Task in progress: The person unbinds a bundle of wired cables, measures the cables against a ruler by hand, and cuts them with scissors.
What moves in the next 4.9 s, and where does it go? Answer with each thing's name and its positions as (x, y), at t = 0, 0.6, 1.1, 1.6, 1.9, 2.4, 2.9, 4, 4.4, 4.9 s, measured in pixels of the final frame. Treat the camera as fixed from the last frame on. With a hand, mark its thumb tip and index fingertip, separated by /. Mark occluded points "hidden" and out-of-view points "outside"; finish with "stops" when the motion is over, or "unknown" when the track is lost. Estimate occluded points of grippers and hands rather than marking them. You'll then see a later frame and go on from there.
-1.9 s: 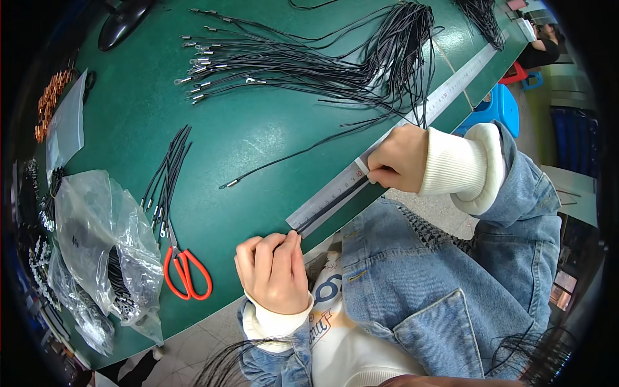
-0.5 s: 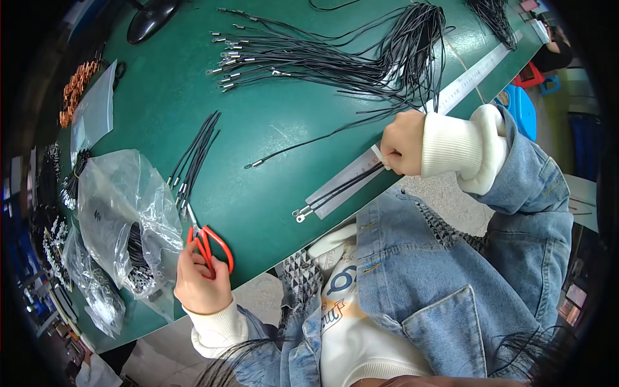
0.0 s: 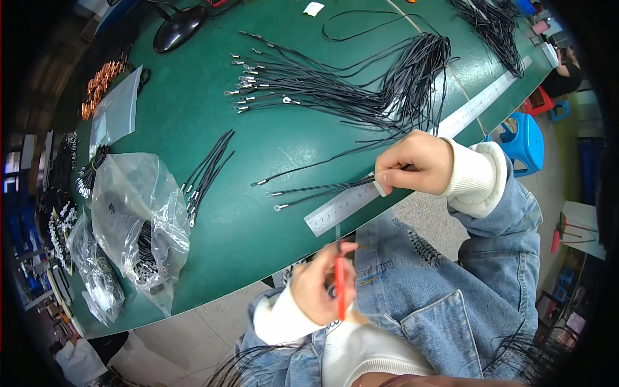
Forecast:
red-handled scissors: (339, 271) (377, 224) (376, 223) (363, 217) (340, 213) (263, 205) (218, 179) (225, 214) stops
pair of black cables with ring terminals: (324, 191) (318, 187) (316, 186) (290, 185) (264, 189) (258, 172) (258, 172) hidden hidden hidden
pair of black cables with ring terminals: hidden hidden hidden hidden hidden hidden hidden (325, 80) (330, 143) (337, 200)
single black cable with ring terminal: (324, 161) (324, 161) (324, 161) (324, 161) (324, 161) (324, 161) (307, 161) hidden hidden hidden
left hand: (347, 277)/(348, 245) (374, 239)/(371, 210) (373, 234)/(370, 208) (365, 222)/(364, 202) (347, 212)/(346, 199) (272, 210)/(258, 188) (218, 192)/(209, 182) (254, 247)/(242, 236) (288, 243)/(278, 228) (333, 212)/(321, 184)
right hand: (389, 181)/(391, 191) (390, 185)/(391, 193) (389, 185)/(390, 192) (368, 180)/(371, 183) (337, 172)/(340, 174) (347, 163)/(355, 167) (358, 145)/(357, 135) (348, 86)/(346, 77) (359, 131)/(353, 127) (370, 187)/(369, 188)

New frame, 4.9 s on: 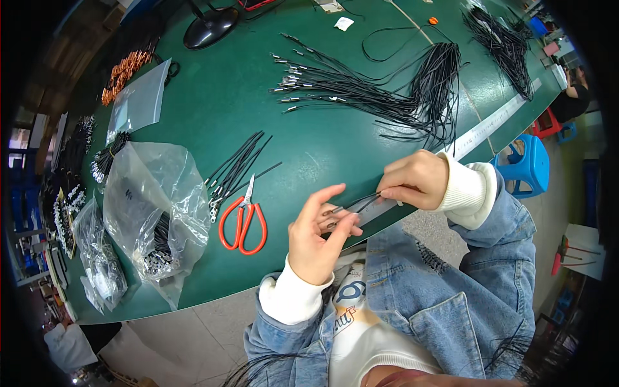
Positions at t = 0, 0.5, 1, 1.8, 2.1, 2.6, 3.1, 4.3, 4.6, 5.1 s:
pair of black cables with ring terminals: (356, 206) (353, 232) (347, 226) (347, 230) (348, 229) (348, 230) (355, 226) (366, 222) stops
left hand: (351, 218)/(342, 191) (337, 247)/(332, 228) (326, 250)/(328, 236) (328, 251)/(330, 239) (330, 249)/(333, 238) (328, 247)/(329, 238) (332, 247)/(331, 239) (330, 247)/(330, 239) (309, 246)/(307, 235) (273, 246)/(267, 229)
right hand: (387, 196)/(386, 197) (377, 222)/(377, 221) (368, 216)/(372, 213) (372, 221)/(372, 217) (374, 218)/(376, 216) (373, 219)/(375, 216) (382, 215)/(386, 211) (406, 198)/(413, 200) stops

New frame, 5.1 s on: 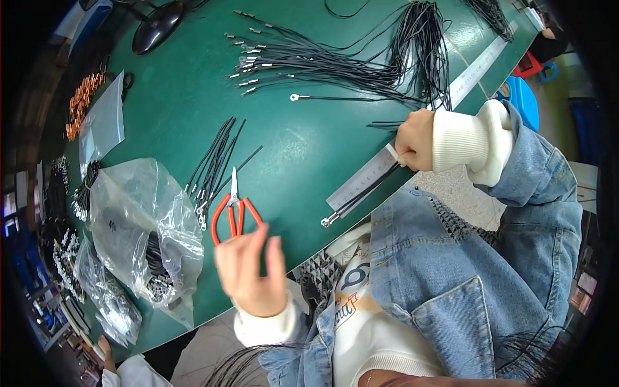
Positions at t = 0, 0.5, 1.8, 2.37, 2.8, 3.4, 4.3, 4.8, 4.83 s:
red-handled scissors: (236, 210) (239, 217) (399, 200) (400, 200) (402, 198) (404, 201) (381, 199) (370, 200) (367, 203)
pair of black cables with ring terminals: (363, 193) (358, 197) (334, 162) (332, 163) (331, 161) (329, 164) (296, 174) (275, 176) (275, 176)
left hand: (273, 241)/(263, 225) (241, 253)/(225, 225) (398, 209)/(393, 184) (398, 209)/(392, 184) (400, 209)/(394, 183) (403, 215)/(394, 179) (387, 200)/(388, 187) (375, 202)/(380, 195) (370, 206)/(371, 198)
right hand: (410, 156)/(414, 158) (405, 156)/(409, 159) (409, 160)/(410, 162) (409, 159)/(410, 163) (410, 157)/(409, 160) (409, 157)/(412, 163) (377, 160)/(380, 161) (369, 157)/(374, 160) (372, 157)/(376, 160)

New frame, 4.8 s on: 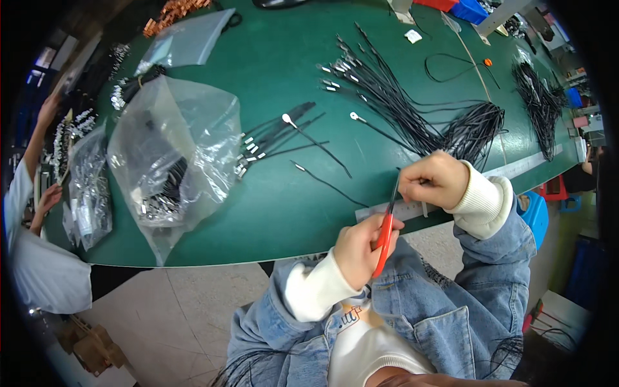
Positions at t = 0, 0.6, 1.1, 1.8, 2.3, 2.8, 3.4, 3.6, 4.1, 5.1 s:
red-handled scissors: (386, 227) (334, 157) (278, 161) (268, 177) (272, 172) stops
pair of black cables with ring terminals: (326, 166) (359, 176) hidden hidden hidden hidden hidden hidden hidden hidden
pair of black cables with ring terminals: hidden hidden hidden (390, 104) (428, 118) (440, 24) (376, 181) (372, 196) (376, 204) (370, 216)
left hand: (387, 230)/(389, 226) (324, 167)/(323, 153) (277, 171)/(272, 150) (280, 205)/(277, 191) (310, 220)/(312, 206) (330, 217)/(330, 203) (380, 194)/(381, 171) (377, 201)/(375, 171) (370, 217)/(362, 183) (348, 228)/(353, 220)
right hand: (410, 191)/(410, 196) (423, 206)/(424, 186) (444, 188)/(446, 171) (405, 127)/(405, 122) (456, 128)/(439, 129) (447, 42)/(431, 47) (383, 183)/(380, 183) (385, 183)/(381, 181) (398, 203)/(389, 205) (390, 215)/(391, 212)

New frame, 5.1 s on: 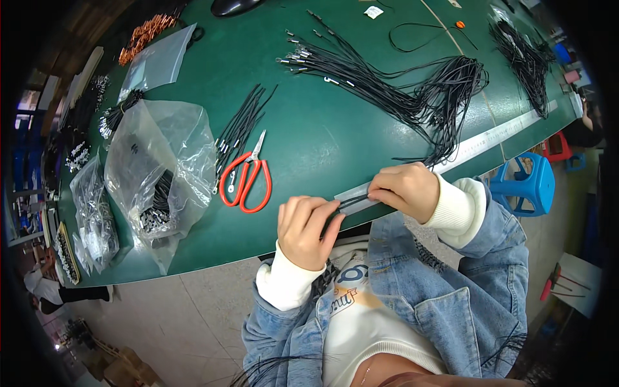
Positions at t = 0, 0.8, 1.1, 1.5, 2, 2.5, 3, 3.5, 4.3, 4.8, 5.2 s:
pair of black cables with ring terminals: (353, 200) (353, 209) (351, 210) (351, 211) (367, 204) stops
left hand: (333, 216)/(335, 208) (333, 226)/(336, 219) (332, 226)/(334, 218) (334, 222)/(336, 214) (333, 221)/(334, 216) (333, 222)/(333, 217) (334, 221)/(333, 217) (333, 221)/(333, 218) (334, 225)/(331, 220) (333, 225)/(334, 219) (325, 224)/(328, 218)
right hand: (374, 196)/(376, 194) (374, 199)/(378, 195) (371, 200)/(375, 197) (370, 202)/(375, 197) (400, 196)/(404, 193) (412, 192)/(419, 191) (414, 190)/(420, 190) (415, 189)/(424, 191) (415, 188)/(421, 193) (414, 190)/(424, 188) (414, 187)/(425, 187)

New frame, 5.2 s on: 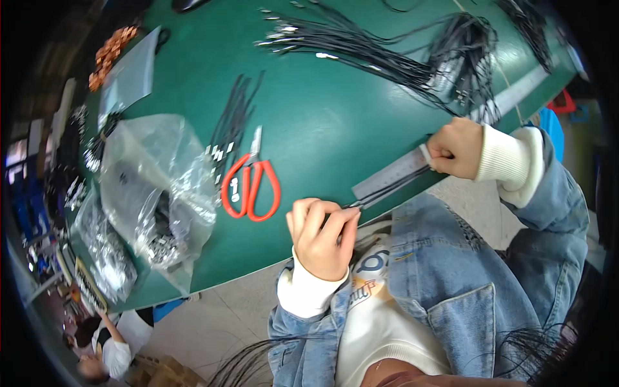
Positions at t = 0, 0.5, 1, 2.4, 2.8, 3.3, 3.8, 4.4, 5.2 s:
red-handled scissors: (251, 177) (252, 175) (383, 250) (417, 209) (411, 205) (390, 213) (305, 143) (269, 172) (268, 176)
pair of black cables with ring terminals: (393, 187) (387, 188) (383, 180) (352, 176) (336, 162) (298, 150) (330, 139) hidden hidden
pair of black cables with ring terminals: hidden hidden hidden hidden hidden hidden hidden (410, 54) (392, 172)
left hand: (347, 217)/(349, 212) (251, 200)/(241, 176) (393, 256)/(399, 231) (413, 212)/(410, 191) (411, 205)/(408, 188) (395, 211)/(391, 195) (301, 149)/(288, 143) (271, 193)/(257, 181) (388, 215)/(339, 149)
right hand: (436, 163)/(448, 161) (435, 161)/(445, 160) (437, 163)/(440, 165) (428, 169)/(427, 167) (416, 164)/(415, 162) (405, 156)/(406, 154) (438, 121)/(439, 108) (426, 63)/(430, 55) (441, 160)/(433, 152)

